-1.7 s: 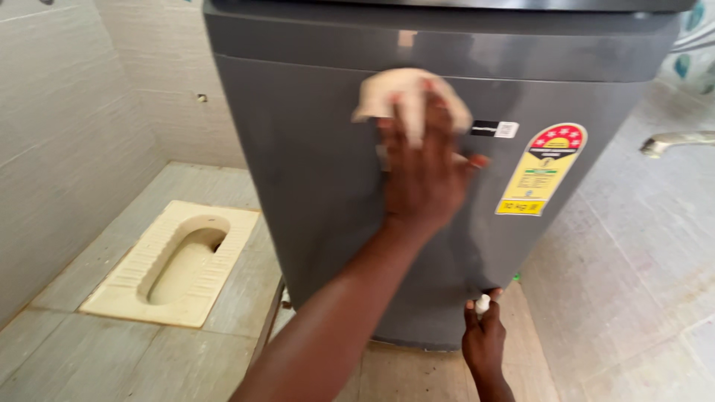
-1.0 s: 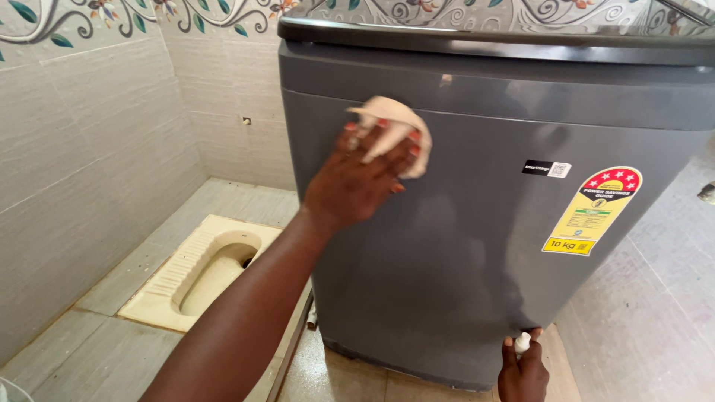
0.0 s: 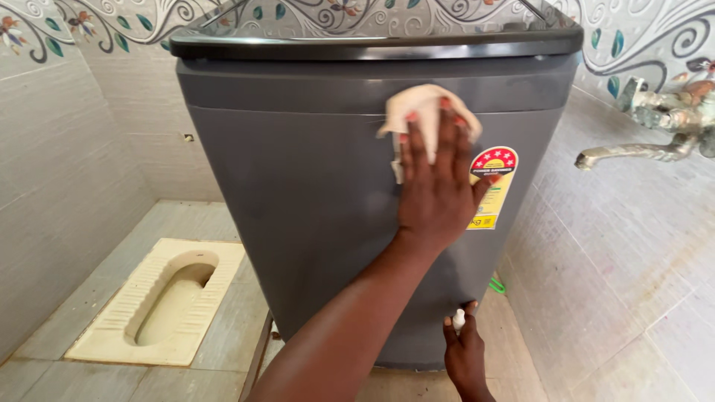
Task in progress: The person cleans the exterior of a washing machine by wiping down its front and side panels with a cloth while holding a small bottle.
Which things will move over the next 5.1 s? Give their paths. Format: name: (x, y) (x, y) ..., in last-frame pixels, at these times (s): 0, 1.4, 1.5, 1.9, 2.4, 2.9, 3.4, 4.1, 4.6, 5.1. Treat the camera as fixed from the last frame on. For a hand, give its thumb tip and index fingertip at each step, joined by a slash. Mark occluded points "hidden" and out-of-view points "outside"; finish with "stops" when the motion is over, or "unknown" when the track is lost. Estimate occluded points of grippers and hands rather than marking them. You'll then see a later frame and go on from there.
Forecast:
beige cloth: (428, 117) (347, 256) (346, 256) (348, 257) (346, 257) (343, 257) stops
small spray bottle with white nozzle: (458, 322) (447, 338) (451, 338) (452, 334) (488, 326) (509, 327) (519, 319) (515, 325) (521, 331) (467, 329)
left hand: (495, 176)/(451, 122) (352, 283)/(365, 260) (351, 283)/(365, 261) (350, 284)/(367, 262) (351, 284)/(364, 263) (355, 285)/(363, 262) (354, 285)/(362, 262) (353, 283)/(362, 260) (353, 283)/(362, 260) (356, 283)/(361, 254)
right hand: (449, 319)/(470, 303) (453, 314)/(442, 338) (456, 314)/(447, 342) (460, 311)/(447, 337) (500, 307)/(482, 330) (524, 309)/(502, 326) (540, 301)/(512, 318) (533, 310)/(510, 323) (542, 316)/(516, 330) (480, 304)/(461, 324)

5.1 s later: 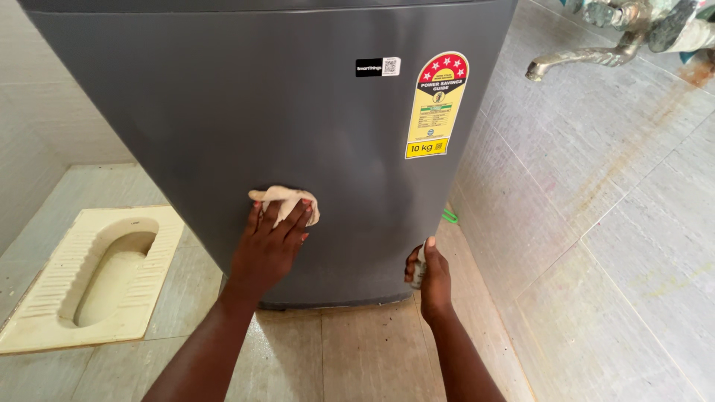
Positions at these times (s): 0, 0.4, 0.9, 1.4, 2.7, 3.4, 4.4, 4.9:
beige cloth: (286, 203) (298, 173) (394, 198) (345, 199) (449, 150) (442, 219) (451, 209) (376, 181)
small spray bottle with white nozzle: (420, 266) (445, 259) (439, 262) (438, 260) (430, 265) (439, 265) (441, 264) (436, 268)
left hand: (306, 235)/(307, 204) (328, 209)/(327, 175) (402, 230)/(411, 197) (321, 225)/(353, 206) (422, 187)/(451, 156) (429, 249)/(449, 221) (445, 245)/(460, 212) (356, 211)/(387, 189)
right hand: (432, 241)/(415, 262) (435, 254)/(436, 247) (430, 256)/(439, 241) (432, 254)/(437, 243) (420, 261)/(429, 245) (428, 262)/(436, 249) stops

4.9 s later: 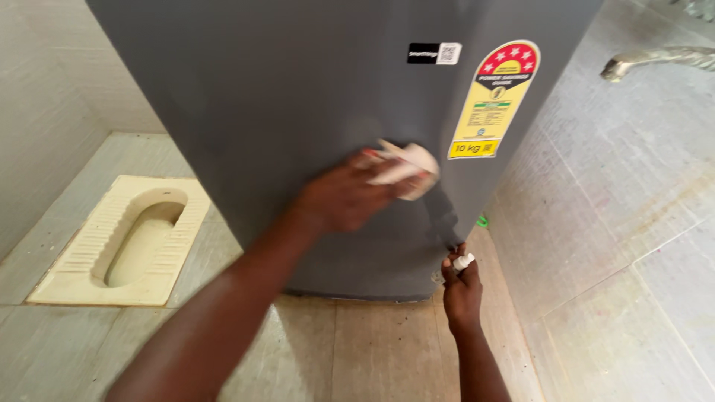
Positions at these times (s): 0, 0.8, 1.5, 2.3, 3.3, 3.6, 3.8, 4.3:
beige cloth: (404, 169) (478, 196) (271, 187) (248, 257) (275, 228) (259, 236) (233, 238) (263, 238)
small spray bottle with white nozzle: (458, 266) (453, 265) (459, 265) (462, 265) (463, 265) (466, 264) (464, 265) (416, 263)
left hand: (381, 199)/(416, 178) (469, 241)/(492, 203) (304, 217)/(301, 189) (254, 241)/(236, 245) (328, 222)/(279, 219) (307, 228)/(267, 227) (253, 228)/(225, 231) (235, 220)/(259, 231)
right hand: (447, 260)/(459, 245) (443, 263)/(453, 250) (448, 260)/(460, 247) (450, 261)/(462, 248) (451, 261)/(461, 249) (454, 259)/(461, 253) (453, 261)/(460, 246) (405, 266)/(407, 263)

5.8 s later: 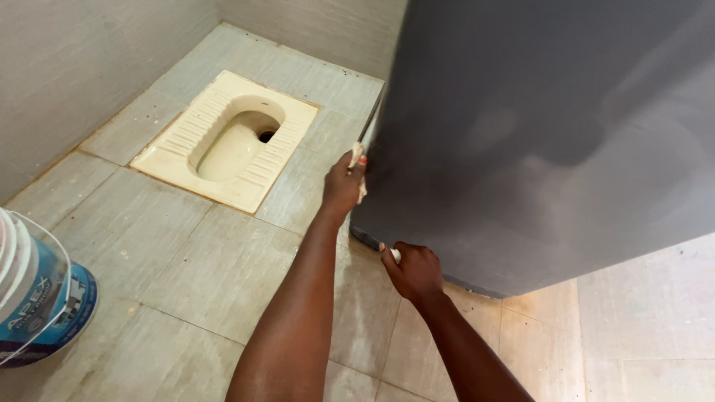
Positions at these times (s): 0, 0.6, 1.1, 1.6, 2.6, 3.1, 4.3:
beige cloth: (357, 163) (291, 193) (287, 194) (309, 201) (290, 200) stops
small spray bottle with white nozzle: (394, 256) (363, 243) (396, 248) (450, 262) (373, 261) (373, 263) (385, 267)
left hand: (365, 160)/(367, 158) (292, 187)/(295, 190) (290, 189)/(292, 191) (312, 196)/(309, 198) (295, 197)/(294, 198) stops
right hand: (382, 247)/(395, 257) (351, 236)/(364, 248) (385, 241)/(397, 256) (442, 250)/(444, 270) (363, 255)/(376, 265) (363, 258)/(380, 264) (377, 263)/(389, 267)

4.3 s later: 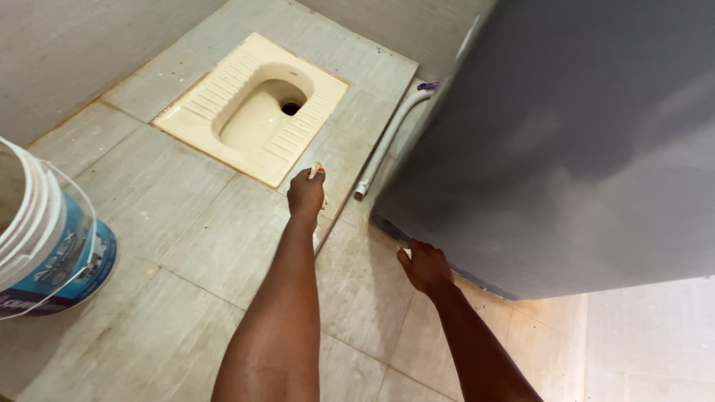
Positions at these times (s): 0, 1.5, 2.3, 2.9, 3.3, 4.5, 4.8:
beige cloth: (316, 174) (344, 185) (357, 196) (388, 167) (389, 164) (391, 222) (423, 174)
small spray bottle with white nozzle: (407, 254) (442, 264) (493, 270) (590, 303) (577, 289) (564, 296) (563, 297)
left hand: (323, 170)/(320, 172) (351, 182)/(345, 182) (358, 192)/(356, 196) (424, 163)/(394, 153) (426, 177)/(394, 157) (391, 194)/(388, 208) (479, 181)/(426, 167)
right hand: (400, 249)/(410, 254) (439, 257)/(439, 265) (481, 271)/(489, 263) (572, 295)/(584, 285) (561, 286)/(606, 270) (553, 292)/(623, 287) (551, 291)/(625, 288)

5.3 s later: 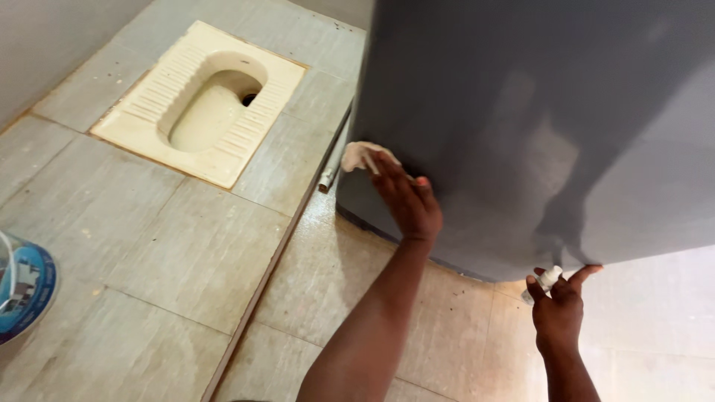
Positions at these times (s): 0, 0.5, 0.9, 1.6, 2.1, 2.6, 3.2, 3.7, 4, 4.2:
beige cloth: (366, 157) (341, 206) (385, 225) (439, 185) (374, 215) (391, 229) (355, 92) (371, 140) (332, 180) (335, 200)
small spray bottle with white nozzle: (544, 283) (550, 285) (554, 283) (559, 279) (559, 275) (557, 274) (561, 277) (566, 276) (562, 272) (559, 271)
left hand: (421, 176)/(380, 153) (349, 187)/(335, 191) (377, 200)/(389, 209) (498, 223)/(461, 184) (409, 210)/(376, 208) (353, 209)/(384, 209) (397, 111)/(355, 78) (431, 173)/(391, 138) (358, 185)/(331, 171) (351, 195)/(331, 188)
right hand: (531, 278)/(604, 270) (544, 281)/(589, 274) (544, 275)/(590, 266) (544, 275)/(554, 262) (545, 271)/(552, 261) (543, 271)/(547, 260) (547, 276)/(551, 263) (547, 268)/(555, 259) stops

